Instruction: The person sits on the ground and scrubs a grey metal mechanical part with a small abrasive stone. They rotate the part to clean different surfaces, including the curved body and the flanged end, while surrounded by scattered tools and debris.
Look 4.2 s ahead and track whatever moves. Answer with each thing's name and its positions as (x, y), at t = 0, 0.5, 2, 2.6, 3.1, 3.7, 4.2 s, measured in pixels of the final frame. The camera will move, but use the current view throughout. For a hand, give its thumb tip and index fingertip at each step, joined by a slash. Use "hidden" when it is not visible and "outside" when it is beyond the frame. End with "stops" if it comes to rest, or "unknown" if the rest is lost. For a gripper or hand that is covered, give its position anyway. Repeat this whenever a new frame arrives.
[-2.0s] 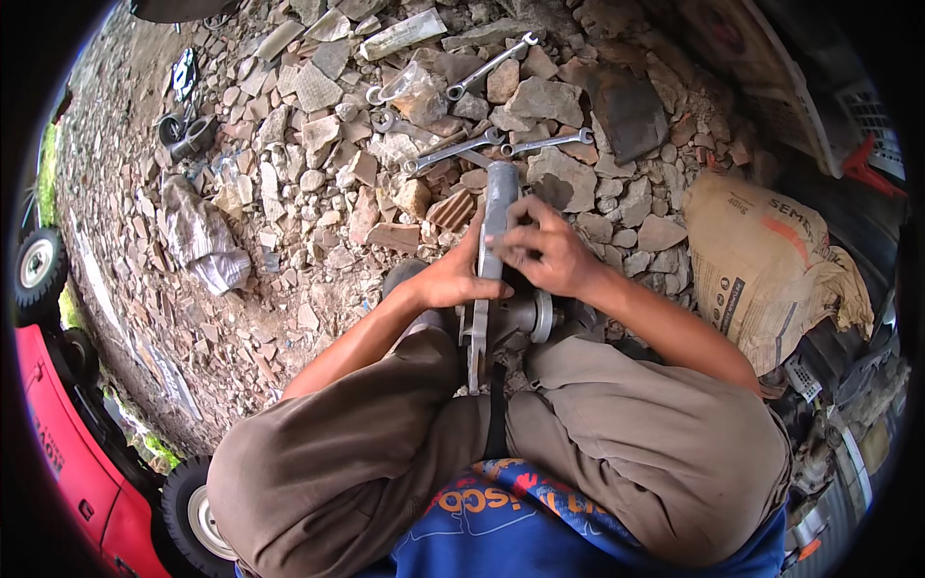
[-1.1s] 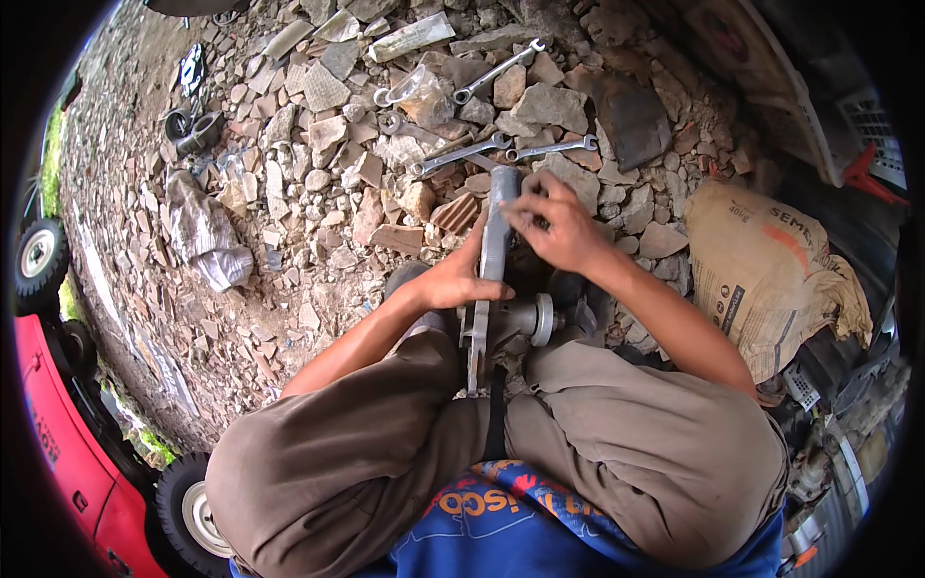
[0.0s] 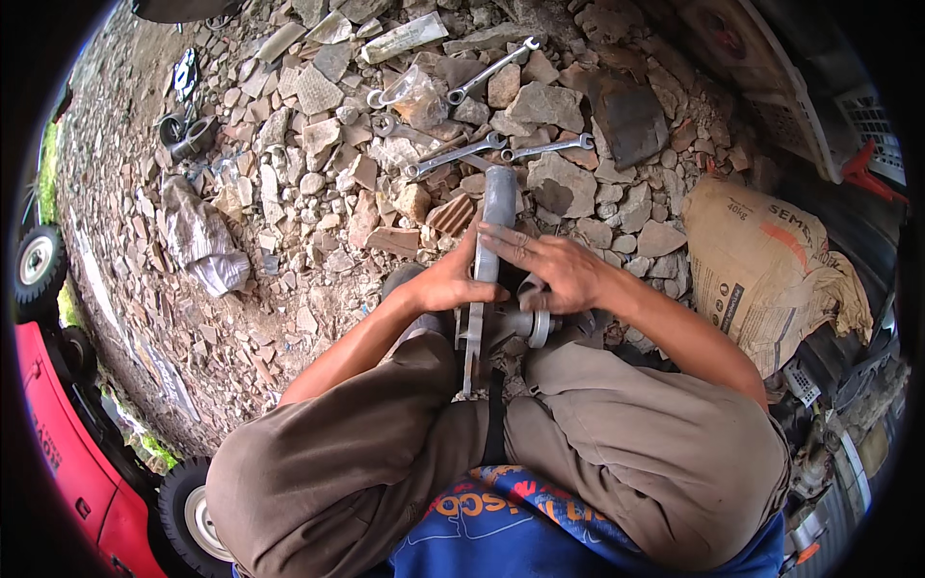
small dark brown abrasive piece: (506, 243) (559, 183) (514, 231) (509, 245) (520, 215) (523, 191) (517, 172)
left hand: (500, 300)/(487, 212) (513, 292)/(486, 201) (506, 284)/(486, 193) (503, 287)/(486, 197) (503, 285)/(488, 192) (506, 288)/(488, 195) (512, 289)/(489, 200)
right hand: (521, 311)/(487, 234) (545, 184)/(555, 177) (527, 256)/(498, 233) (525, 274)/(489, 252) (533, 245)/(501, 220) (542, 207)/(507, 191) (535, 191)/(507, 180)

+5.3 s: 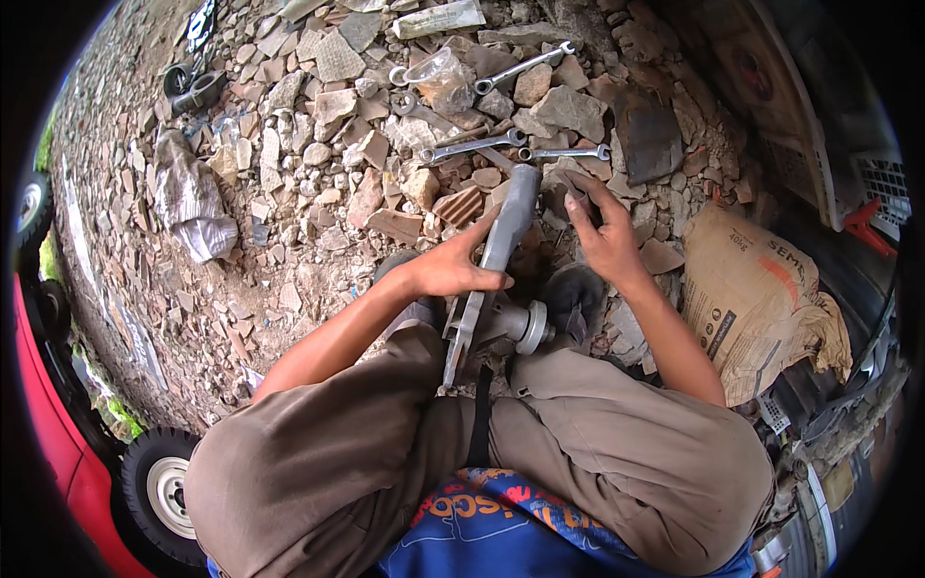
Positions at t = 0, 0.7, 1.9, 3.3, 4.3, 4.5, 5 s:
grey metal water pump housing: (491, 282) (456, 269) (459, 276) (459, 268) stops
small dark brown abrasive piece: (571, 192) (549, 202) (506, 204) (515, 213) (525, 174) (521, 182) (508, 214)
left hand: (510, 287)/(498, 207) (457, 261)/(460, 211) (473, 260)/(466, 203) stops
right hand: (570, 200)/(564, 170) (536, 204)/(542, 169) (506, 210)/(493, 184) (505, 222)/(496, 190) (522, 188)/(514, 160) (515, 203)/(506, 176) (505, 226)/(495, 195)

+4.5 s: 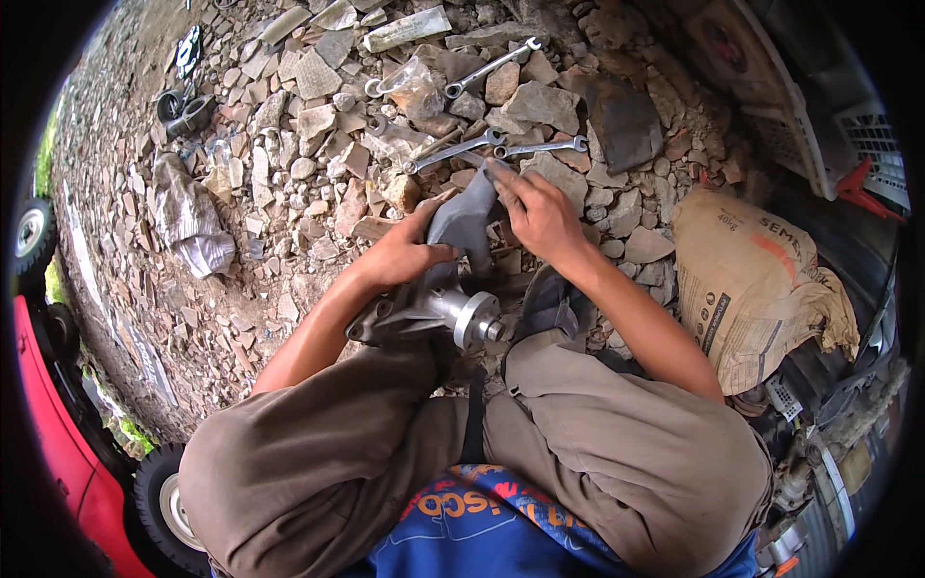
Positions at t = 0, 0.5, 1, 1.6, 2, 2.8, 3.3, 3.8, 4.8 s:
grey metal water pump housing: (447, 269) (443, 268) (443, 268) (440, 267) (437, 266) (421, 258) (429, 259) (431, 262) (431, 253)
small dark brown abrasive piece: (500, 179) (490, 211) (495, 194) (490, 205) (487, 208) (462, 207) (481, 168) (473, 196) (468, 179)
left hand: (457, 254)/(452, 201) (455, 255)/(450, 199) (453, 256)/(452, 183) (452, 252)/(456, 187) (449, 251)/(458, 185) (429, 228)/(430, 181) (435, 230)/(434, 184) (439, 232)/(433, 186) (423, 214)/(423, 177)
right hand: (495, 201)/(485, 174) (488, 223)/(475, 194) (489, 212)/(479, 181) (484, 214)/(480, 183) (481, 217)/(477, 184) (462, 225)/(445, 198) (475, 187)/(473, 160) (464, 210)/(461, 181) (464, 197)/(451, 170)

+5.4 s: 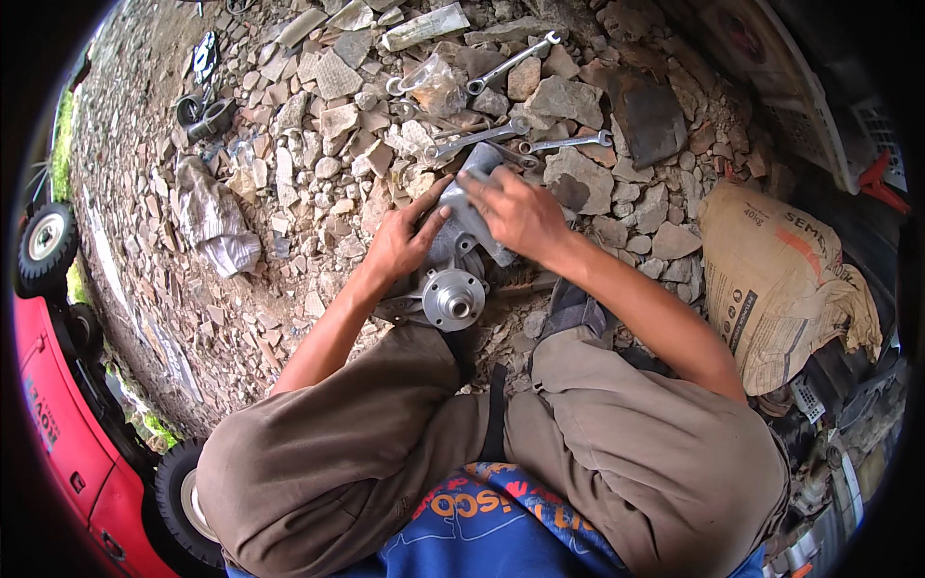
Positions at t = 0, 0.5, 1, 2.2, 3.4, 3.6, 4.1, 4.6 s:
grey metal water pump housing: (455, 249) (455, 248) (455, 249) (483, 272) (492, 275) (499, 280) (496, 282) (491, 277)
small dark brown abrasive piece: (480, 182) (489, 154) (492, 149) (504, 168) (504, 175) (513, 164) (515, 152) (517, 155)
left hand: (448, 211)/(446, 178) (448, 212)/(447, 175) (451, 212)/(447, 180) (483, 241)/(450, 210) (511, 250)/(493, 195) stops
right hand: (475, 195)/(465, 173) (478, 181)/(468, 161) (486, 176)/(471, 157) (504, 179)/(489, 158) (507, 182)/(501, 174) (515, 171)/(508, 163) stops

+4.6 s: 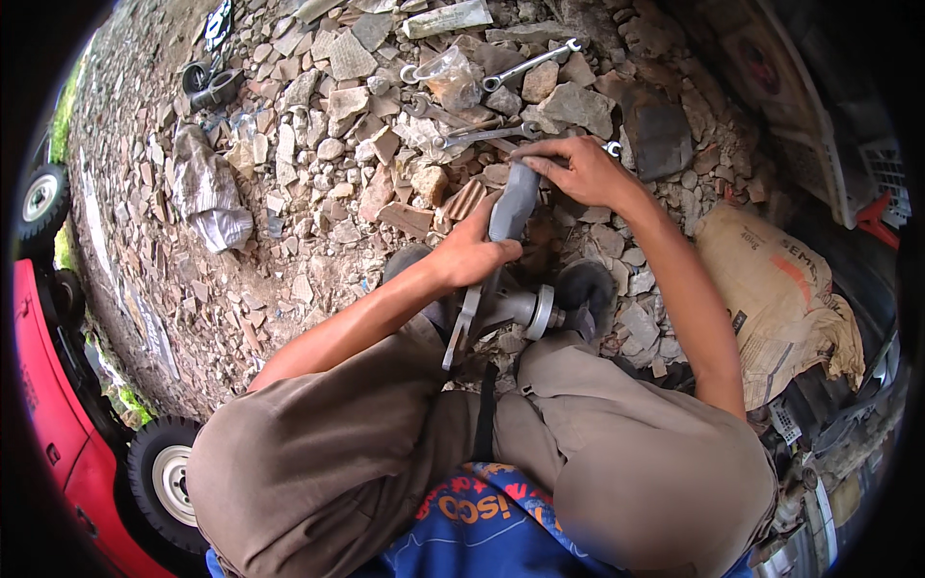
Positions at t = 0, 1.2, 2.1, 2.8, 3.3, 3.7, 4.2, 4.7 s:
grey metal water pump housing: (488, 275) (481, 269) (473, 271) (472, 261) (469, 259) (466, 256) (460, 253) (453, 252)
small dark brown abrasive piece: (526, 156) (535, 158) (530, 162) (517, 196) (511, 180) (517, 193) (512, 191) (526, 167)
left hand: (517, 249)/(504, 194) (506, 245)/(498, 196) (494, 244)/(490, 192) (484, 239)/(472, 188) (471, 239)/(477, 201) (473, 242)/(481, 183) (471, 239)/(488, 177) (463, 231)/(470, 203)
right hand: (529, 171)/(519, 162) (529, 178)/(514, 167) (522, 177)/(511, 161) (512, 195)/(500, 178) (510, 180)/(501, 164) (513, 191)/(504, 175) (515, 187)/(504, 169) (517, 188)/(507, 164)

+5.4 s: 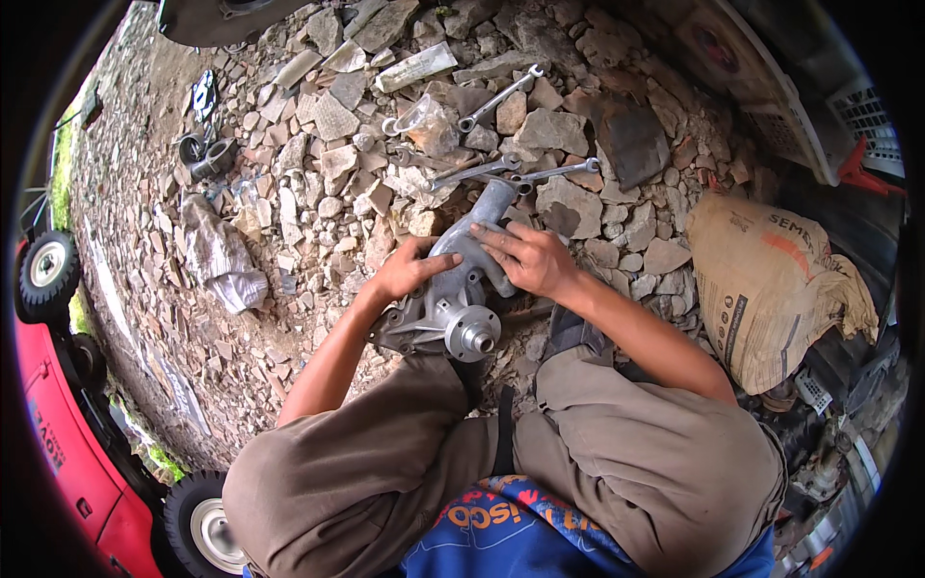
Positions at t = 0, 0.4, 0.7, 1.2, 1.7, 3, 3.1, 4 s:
grey metal water pump housing: (454, 283) (456, 282) (456, 283) (456, 285) (476, 294) (456, 276) (452, 275) (454, 220)
small dark brown abrasive piece: (491, 234) (512, 189) (514, 191) (523, 182) (556, 186) (564, 199) (558, 204) (500, 190)
left hand: (457, 262)/(454, 255) (457, 261)/(454, 255) (457, 260)/(456, 255) (456, 262)/(456, 254) (492, 290)/(483, 221) (441, 308)/(475, 220) (439, 305)/(473, 218) (463, 238)/(438, 206)
right hand: (496, 240)/(479, 219) (501, 226)/(483, 204) (500, 217)/(487, 196) (521, 189)/(515, 170) (537, 192)/(543, 157) (565, 212)/(560, 160) (558, 221)/(546, 168) (517, 232)/(497, 173)

